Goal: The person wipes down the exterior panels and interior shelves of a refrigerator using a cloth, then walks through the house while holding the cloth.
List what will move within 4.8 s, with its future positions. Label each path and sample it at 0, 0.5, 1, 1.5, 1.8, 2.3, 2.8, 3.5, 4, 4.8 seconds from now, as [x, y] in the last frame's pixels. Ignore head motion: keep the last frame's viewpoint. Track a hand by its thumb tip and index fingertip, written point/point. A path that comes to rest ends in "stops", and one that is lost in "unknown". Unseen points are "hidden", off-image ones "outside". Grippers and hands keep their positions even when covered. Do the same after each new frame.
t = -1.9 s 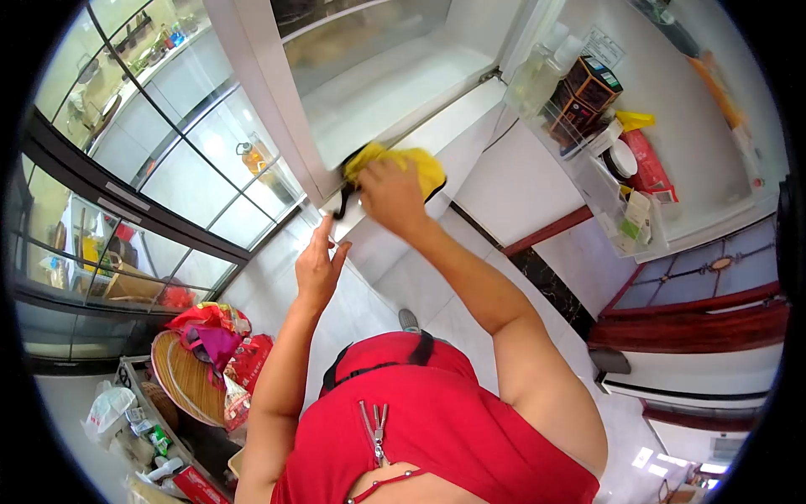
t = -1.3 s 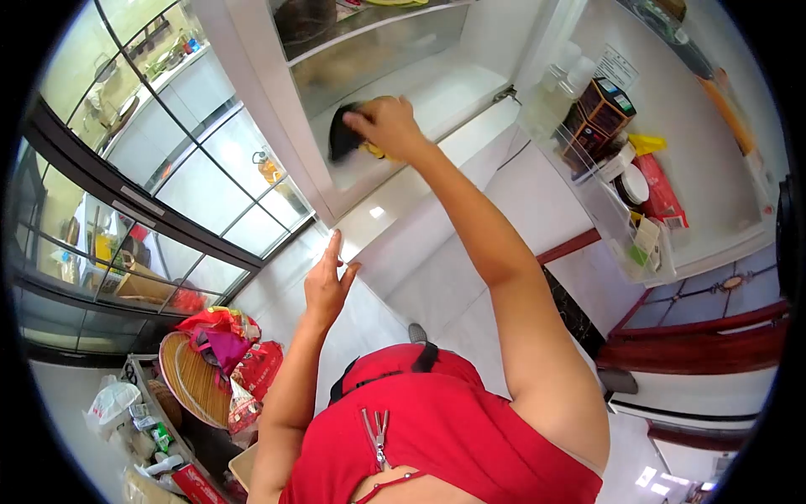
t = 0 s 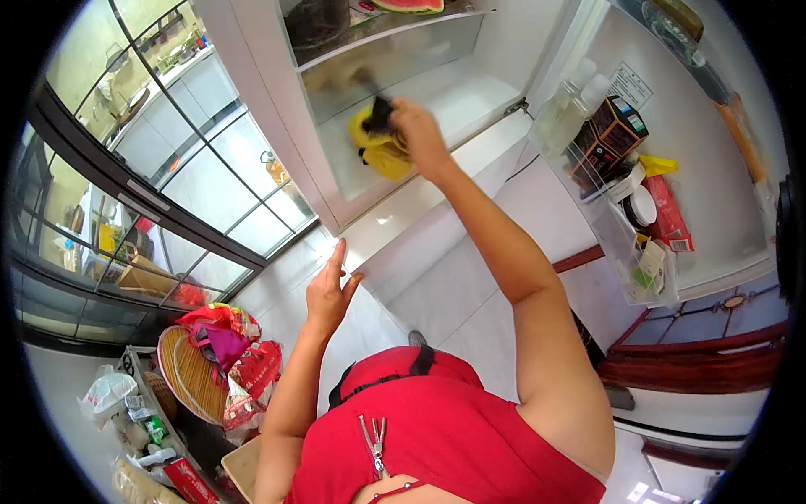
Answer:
yellow cleaning cloth with black trim: [380, 139] [368, 148] [457, 78] [360, 148] [432, 142] [372, 256] [552, 350] [711, 307] [696, 321] [506, 475]
white refrigerator door with shelves: [667, 151] [667, 151] [667, 151] [667, 151] [667, 151] [667, 151] [667, 151] [682, 137] [664, 135] [495, 64]
left hand: [362, 276]/[342, 240] [362, 277]/[341, 240] [360, 277]/[341, 241] [359, 277]/[340, 241] [357, 277]/[341, 242] [352, 274]/[344, 248] [356, 277]/[342, 243] [352, 266]/[339, 239] [354, 270]/[331, 245] [454, 360]/[449, 361]
right hand: [393, 119]/[384, 116] [363, 177]/[359, 147] [437, 85]/[451, 67] [351, 170]/[346, 148] [427, 163]/[427, 142] [376, 280]/[381, 257] [568, 349]/[562, 340] [717, 310]/[717, 298] [702, 328]/[697, 313] [518, 475]/[512, 469]

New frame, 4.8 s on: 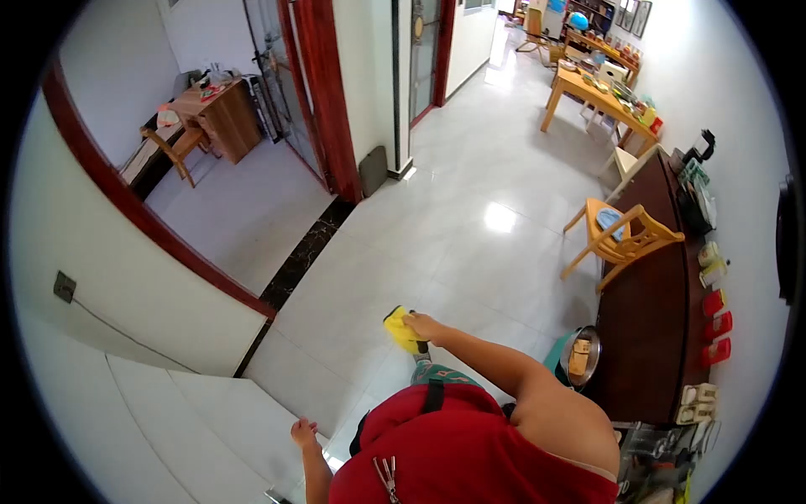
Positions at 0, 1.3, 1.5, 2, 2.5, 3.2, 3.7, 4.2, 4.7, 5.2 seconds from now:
yellow cleaning cloth with black trim: [404, 330] [554, 200] [560, 196] [586, 168] [578, 119] [591, 110] [595, 86] [607, 90] [599, 92] [612, 99]
left hand: [300, 414]/[304, 417] [422, 175]/[418, 175] [463, 150]/[459, 150] [511, 139]/[506, 140] [501, 123]/[495, 125] [538, 96]/[535, 97] [534, 89]/[530, 91] [568, 71]/[567, 73] [590, 80]/[590, 82] [596, 90]/[596, 91]
right hand: [400, 319]/[399, 323] [563, 195]/[557, 198] [570, 194]/[564, 196] [593, 166]/[588, 168] [583, 117]/[579, 119] [594, 109]/[591, 110] [596, 86]/[596, 86] [607, 89]/[609, 92] [598, 92]/[600, 92] [608, 98]/[612, 99]

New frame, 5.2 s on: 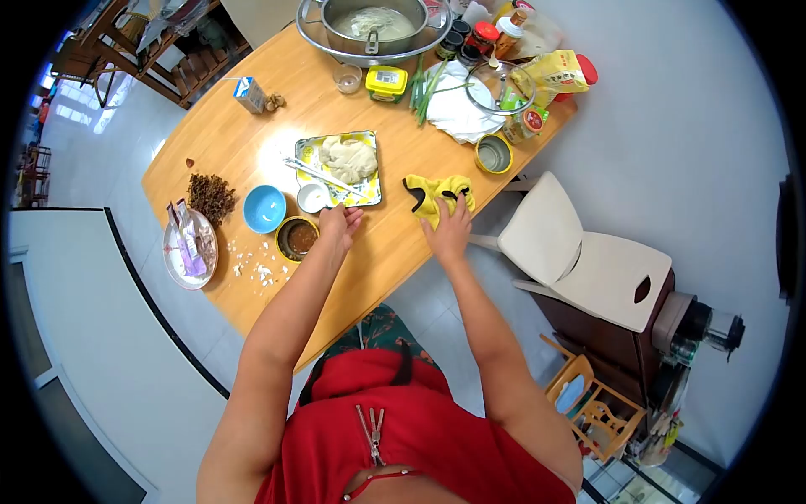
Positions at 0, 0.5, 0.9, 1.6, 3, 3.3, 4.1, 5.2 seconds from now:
yellow cleaning cloth with black trim: [438, 198] [437, 194] [426, 188] [387, 215] [422, 218] [421, 217] [415, 217] [414, 222]
patterned square tray with dough and chopsticks: [338, 170] [340, 141] [352, 123] stops
yellow cup of brown sauce: [298, 238] [298, 238] [298, 238] [298, 240] [425, 150] stops
blue bowl: [264, 209] [264, 209] [264, 209] [264, 209] [264, 209] [264, 209] [265, 208] [398, 176]
left hand: [341, 204]/[343, 205] [339, 173]/[344, 170] [343, 155]/[347, 154] [278, 249]/[276, 243] [406, 158]/[407, 157] [401, 158]/[402, 161] [268, 226]/[269, 221] [383, 190]/[382, 183]
right hand: [430, 220]/[440, 199] [426, 218]/[438, 199] [426, 213]/[426, 191] [392, 231]/[394, 209] [416, 237]/[414, 212] stops

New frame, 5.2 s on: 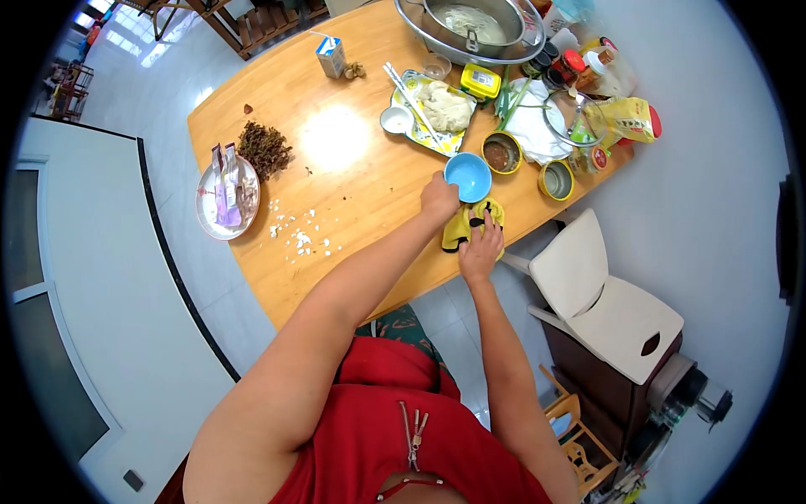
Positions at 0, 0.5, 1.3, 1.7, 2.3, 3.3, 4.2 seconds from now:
yellow cleaning cloth with black trim: [472, 227] [457, 234] [431, 267] [405, 266] [414, 313] [414, 328] [440, 337]
round plate with purple wrappers and scraps: [228, 197] [228, 197] [228, 197] [228, 197] [228, 197] [246, 293] [300, 289]
left hand: [450, 187]/[448, 180] [361, 211]/[364, 206] [265, 260]/[270, 252] [217, 263]/[222, 256] [222, 233]/[221, 222] [233, 325]/[229, 306] [278, 318]/[279, 304]
right hand: [467, 242]/[473, 215] [438, 247]/[452, 231] [419, 286]/[421, 263] [394, 297]/[390, 275] [400, 336]/[403, 316] [401, 348]/[408, 331] [434, 359]/[446, 343]

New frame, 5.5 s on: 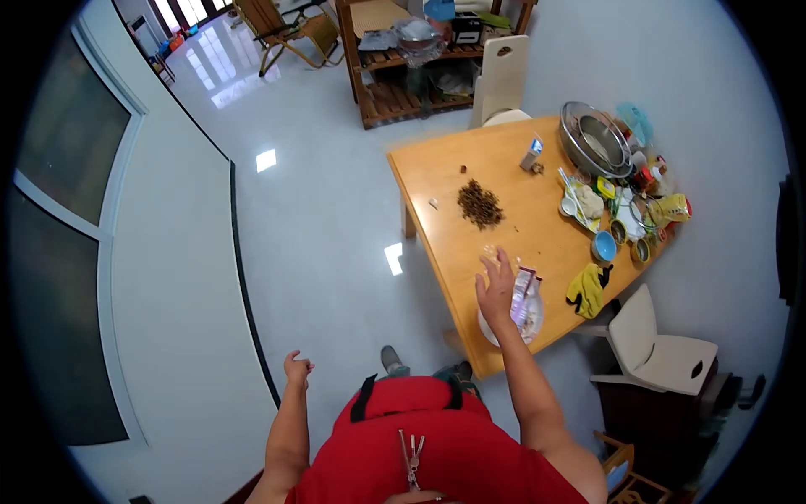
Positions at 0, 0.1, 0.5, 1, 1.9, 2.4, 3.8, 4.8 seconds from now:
left hand: [308, 362]/[299, 351] [297, 340]/[289, 330] [261, 264]/[263, 268] [229, 259]/[235, 270] [216, 109]/[215, 117] [200, 108]/[201, 113] [295, 68]/[291, 73] [337, 117]/[334, 123]
right hand: [481, 279]/[485, 261] [451, 269]/[450, 251] [404, 220]/[400, 209] [293, 125]/[290, 119] [310, 94]/[313, 98] [207, 43]/[205, 41] [262, 64]/[268, 63] [283, 147]/[290, 147]

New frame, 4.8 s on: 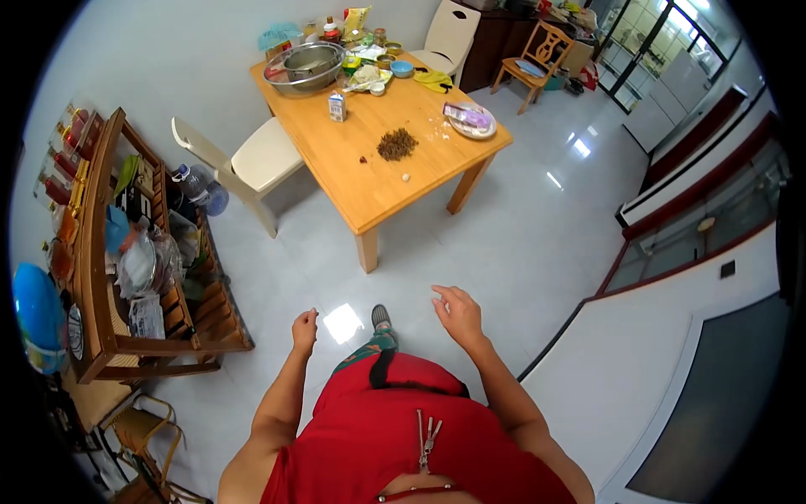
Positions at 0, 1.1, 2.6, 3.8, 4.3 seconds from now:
yellow cleaning cloth with black trim: [433, 81] [431, 73] [340, 197] [182, 280] [94, 313]
left hand: [314, 310]/[319, 318] [337, 188]/[340, 193] [329, 195]/[337, 191] [286, 395]/[290, 393] [217, 416]/[220, 414]
right hand: [438, 301]/[438, 289] [438, 82]/[440, 71] [347, 193]/[327, 177] [186, 276]/[168, 271] [100, 313]/[85, 310]

